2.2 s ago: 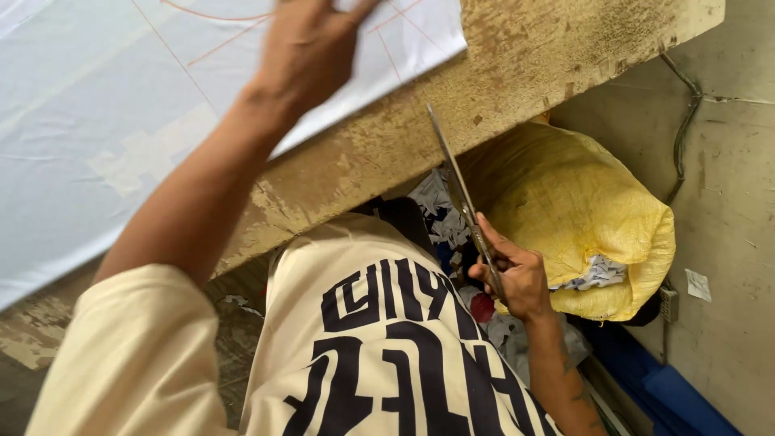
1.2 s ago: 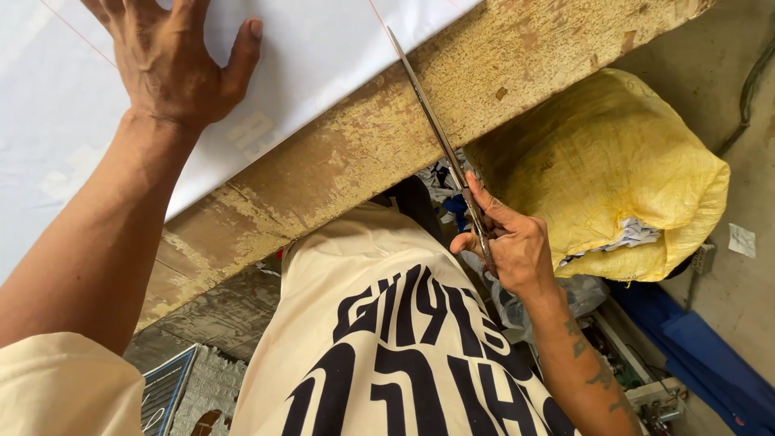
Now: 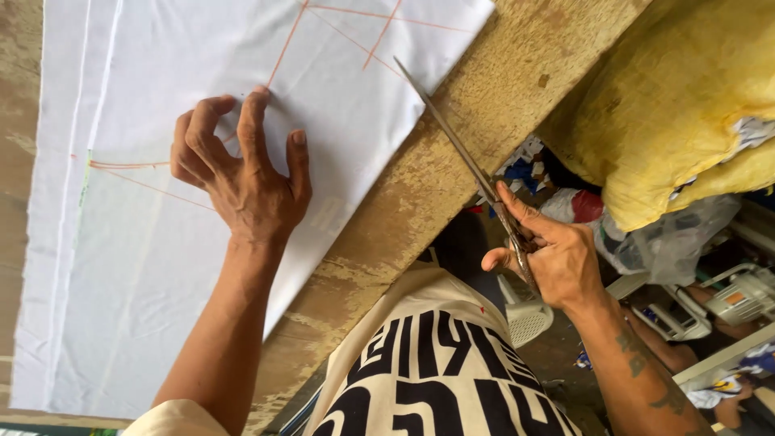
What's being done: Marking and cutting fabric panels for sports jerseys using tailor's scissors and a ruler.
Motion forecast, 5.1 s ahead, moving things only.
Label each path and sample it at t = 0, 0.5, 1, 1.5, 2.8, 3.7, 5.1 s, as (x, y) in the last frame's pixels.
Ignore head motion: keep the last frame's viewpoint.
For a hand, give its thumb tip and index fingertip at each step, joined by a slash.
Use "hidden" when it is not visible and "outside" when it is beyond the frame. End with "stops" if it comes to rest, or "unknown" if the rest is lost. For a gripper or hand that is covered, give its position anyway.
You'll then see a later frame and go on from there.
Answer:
large metal tailor's scissors: (492, 199) (458, 218) (420, 210) (398, 199) outside (531, 24) outside
left hand: (287, 129)/(263, 93) (284, 125)/(254, 87) (277, 128)/(247, 90) (281, 130)/(250, 88) (438, 120)/(416, 107) (455, 96)/(418, 81) outside/(373, 10)
right hand: (487, 250)/(500, 189) (431, 267)/(465, 210) (408, 249)/(435, 206) (383, 239)/(405, 193) outside (594, 76)/(540, 3) outside

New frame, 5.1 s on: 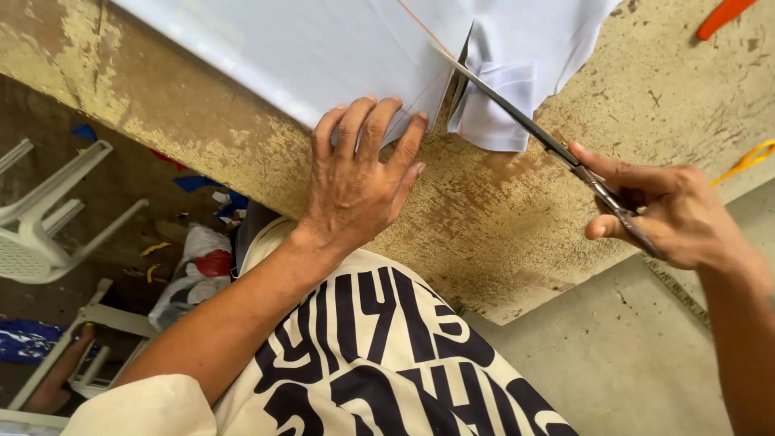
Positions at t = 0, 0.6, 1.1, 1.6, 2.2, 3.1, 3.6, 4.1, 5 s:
large metal tailor's scissors: (572, 163) (550, 140) (543, 140) (505, 118) (428, 98) (327, 28) outside outside outside
left hand: (425, 161)/(421, 110) (425, 152)/(420, 112) (426, 154)/(421, 110) (417, 177)/(413, 111) (367, 205)/(386, 138) (237, 53)/(256, 2) outside outside outside
right hand: (593, 232)/(577, 156) (566, 212)/(551, 128) (553, 215)/(552, 130) (501, 211)/(517, 113) (407, 193)/(446, 98) (257, 138)/(344, 52) (177, 64)/outside outside outside

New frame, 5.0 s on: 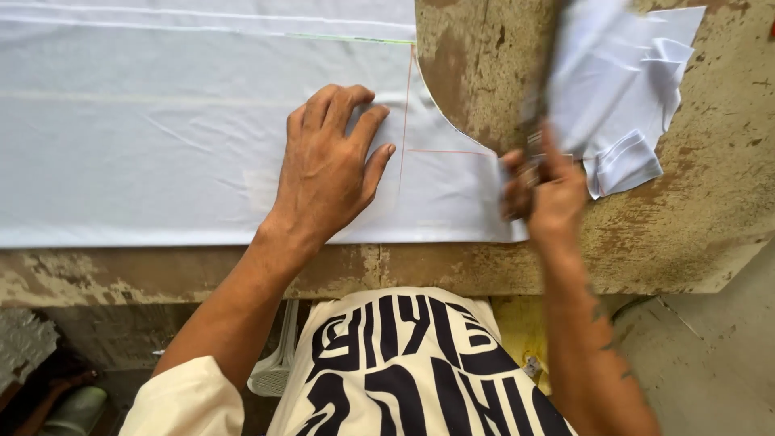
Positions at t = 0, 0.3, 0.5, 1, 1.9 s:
large metal tailor's scissors: (536, 121) (647, 74) (621, 82) (642, 67) (574, 65)
wide white fabric offcut: (612, 97) (640, 82) (644, 73) stops
left hand: (387, 145)/(381, 113) (374, 108)/(363, 83) (366, 74)/(360, 57) (349, 57)/(358, 60) (360, 119)/(352, 92)
right hand: (542, 135)/(508, 158) (649, 154)/(656, 51) (672, 153)/(631, 69) (696, 129)/(627, 48) (615, 118)/(573, 70)

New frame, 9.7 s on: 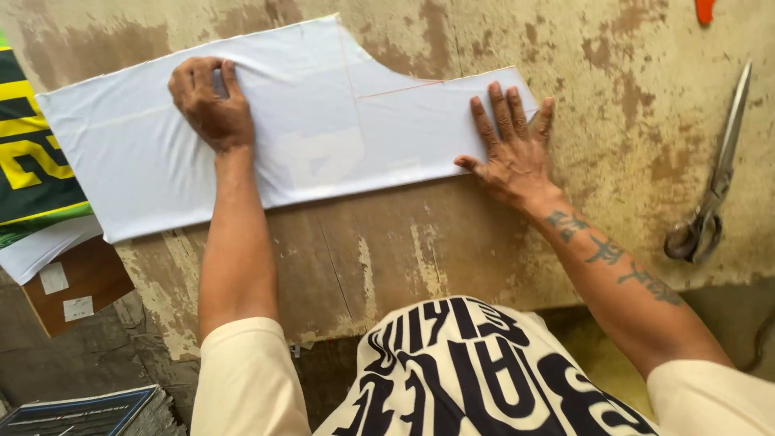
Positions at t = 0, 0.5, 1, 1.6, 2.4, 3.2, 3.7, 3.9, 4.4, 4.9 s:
large metal tailor's scissors: (719, 184) (719, 184) (719, 184) (719, 184) (719, 184) (719, 184) (719, 184) (725, 189) (734, 190) (603, 157)
green 'GIER 24' jersey panel with white reverse: (291, 127) (285, 68) (288, 78) (341, 197) (350, 154) (372, 193) (390, 238) (385, 231) (379, 238) (376, 252)
green jersey front panel with yellow lettering and swoosh, white reverse: hidden hidden hidden (305, 108) (308, 80) (194, 176) (249, 220) (362, 243) stops
left hand: (224, 60)/(222, 68) (230, 13)/(237, 15) unknown
right hand: (458, 162)/(477, 98) (504, 83)/(557, 25) (513, 86)/(562, 25) (567, 79)/(620, 30) (510, 190)/(523, 151) (528, 266)/(540, 222) (499, 289)/(514, 246) (673, 239)/(708, 219) (735, 236)/(749, 190) (635, 208)/(608, 149)

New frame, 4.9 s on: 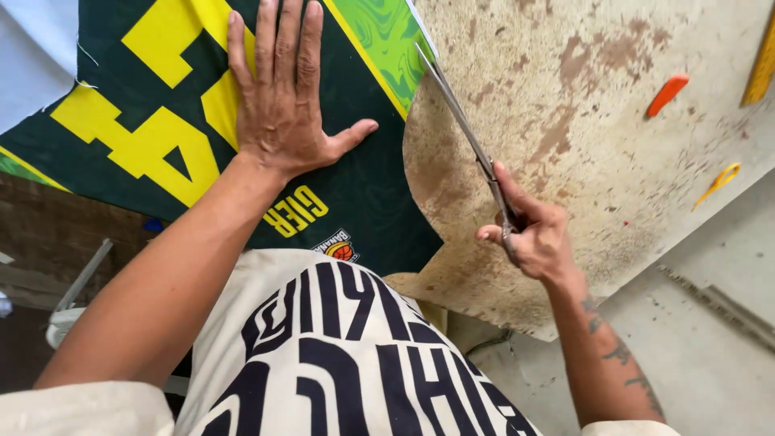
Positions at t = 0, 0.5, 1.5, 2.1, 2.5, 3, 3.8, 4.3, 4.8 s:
large metal tailor's scissors: (489, 172) (490, 161) (472, 133) (476, 142) (467, 132) (459, 115) (440, 65) (417, 28) outside
right hand: (478, 237)/(499, 168) (474, 218)/(497, 153) (447, 201)/(480, 126) (449, 209)/(484, 132) (438, 198)/(475, 122) (428, 178)/(463, 101) (403, 140)/(445, 51) (377, 107)/(417, 6) (344, 78)/outside

